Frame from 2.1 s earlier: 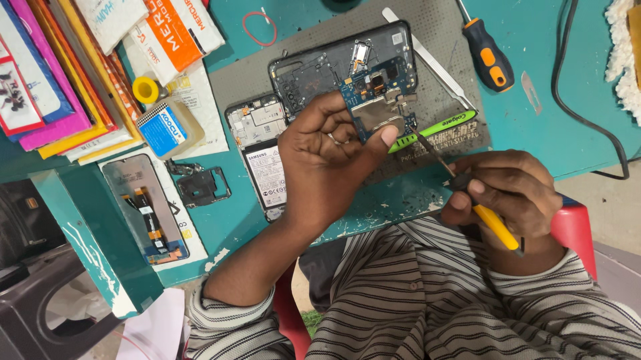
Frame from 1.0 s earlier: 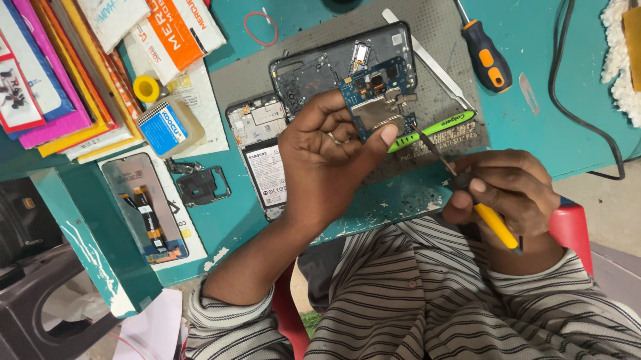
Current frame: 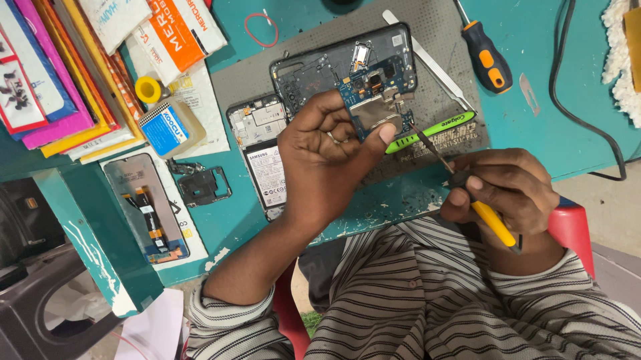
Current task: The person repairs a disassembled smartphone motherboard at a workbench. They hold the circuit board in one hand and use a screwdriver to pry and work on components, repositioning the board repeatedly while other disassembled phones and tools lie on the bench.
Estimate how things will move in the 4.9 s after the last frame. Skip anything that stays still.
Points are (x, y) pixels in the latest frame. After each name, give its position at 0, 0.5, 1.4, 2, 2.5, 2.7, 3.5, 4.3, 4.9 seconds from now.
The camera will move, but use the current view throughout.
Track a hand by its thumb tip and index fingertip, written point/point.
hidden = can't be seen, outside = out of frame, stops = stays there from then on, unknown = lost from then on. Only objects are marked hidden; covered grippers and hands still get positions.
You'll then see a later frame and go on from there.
blue smartphone motherboard: (377, 103) (379, 104) (375, 102) (375, 102) (376, 103) (376, 103) (360, 100) (381, 92) (395, 114)
yellow-handled screwdriver: (468, 192) (467, 191) (461, 186) (460, 185) (459, 185) (459, 185) (491, 188) (480, 184) (471, 186)
left hand: (385, 132)/(365, 101) (385, 133)/(365, 102) (384, 132)/(363, 102) (384, 132)/(363, 104) (385, 131)/(365, 105) (385, 131)/(365, 103) (383, 125)/(356, 82) (379, 122)/(368, 83) (388, 140)/(381, 106)
right hand: (449, 181)/(475, 182) (446, 181)/(473, 182) (442, 174)/(469, 182) (443, 172)/(468, 182) (443, 169)/(468, 181) (444, 172)/(469, 181) (476, 198)/(502, 177) (465, 185)/(495, 174) (453, 188)/(482, 177)

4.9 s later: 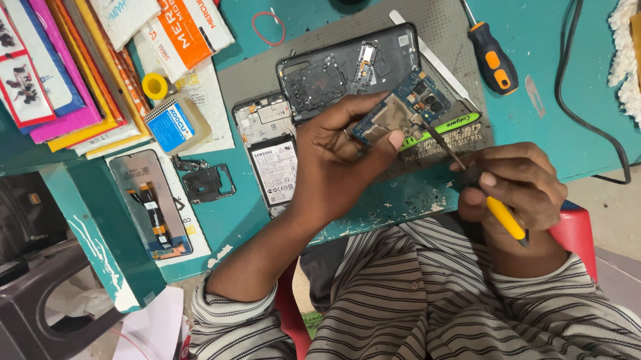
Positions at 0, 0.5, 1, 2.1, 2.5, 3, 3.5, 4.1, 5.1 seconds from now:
blue smartphone motherboard: (403, 112) (406, 116) (403, 116) (405, 118) (403, 118) (405, 116) (406, 118) (407, 115) (407, 99)
left hand: (395, 138)/(389, 104) (401, 144)/(400, 106) (399, 146)/(396, 110) (401, 148)/(399, 111) (401, 147)/(398, 110) (402, 146)/(400, 110) (402, 146)/(400, 110) (405, 144)/(402, 105) (400, 126)/(398, 88)
right hand: (459, 188)/(488, 177) (450, 184)/(481, 173) (449, 176)/(477, 176) (450, 177)/(477, 177) (447, 178)/(475, 179) (449, 177)/(478, 178) (451, 177)/(478, 178) (451, 176)/(481, 177) (469, 184)/(496, 172)

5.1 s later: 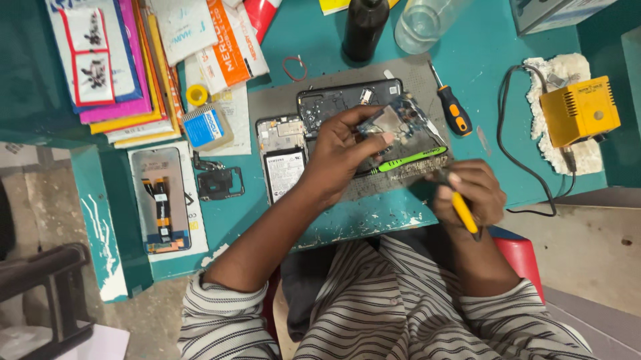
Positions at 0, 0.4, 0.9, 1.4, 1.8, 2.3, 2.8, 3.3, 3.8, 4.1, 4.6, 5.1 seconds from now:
blue smartphone motherboard: (393, 120) (362, 110) (365, 114) (374, 118) (386, 116) (370, 115) (373, 118) (378, 125) stops
yellow-handled screwdriver: (449, 187) (470, 184) (464, 182) (461, 182) (463, 183) (461, 185) (444, 193) (441, 192) stops
left hand: (387, 138)/(387, 113) (370, 108)/(365, 107) (377, 118)/(369, 115) (382, 126)/(375, 115) (381, 126)/(374, 111) (371, 121)/(374, 102) (376, 130)/(369, 103) (381, 137)/(372, 118) stops
right hand: (437, 183)/(455, 175) (463, 190)/(479, 175) (456, 187)/(473, 174) (453, 188)/(471, 174) (455, 188)/(473, 176) (451, 189)/(466, 177) (430, 185)/(452, 185) stops

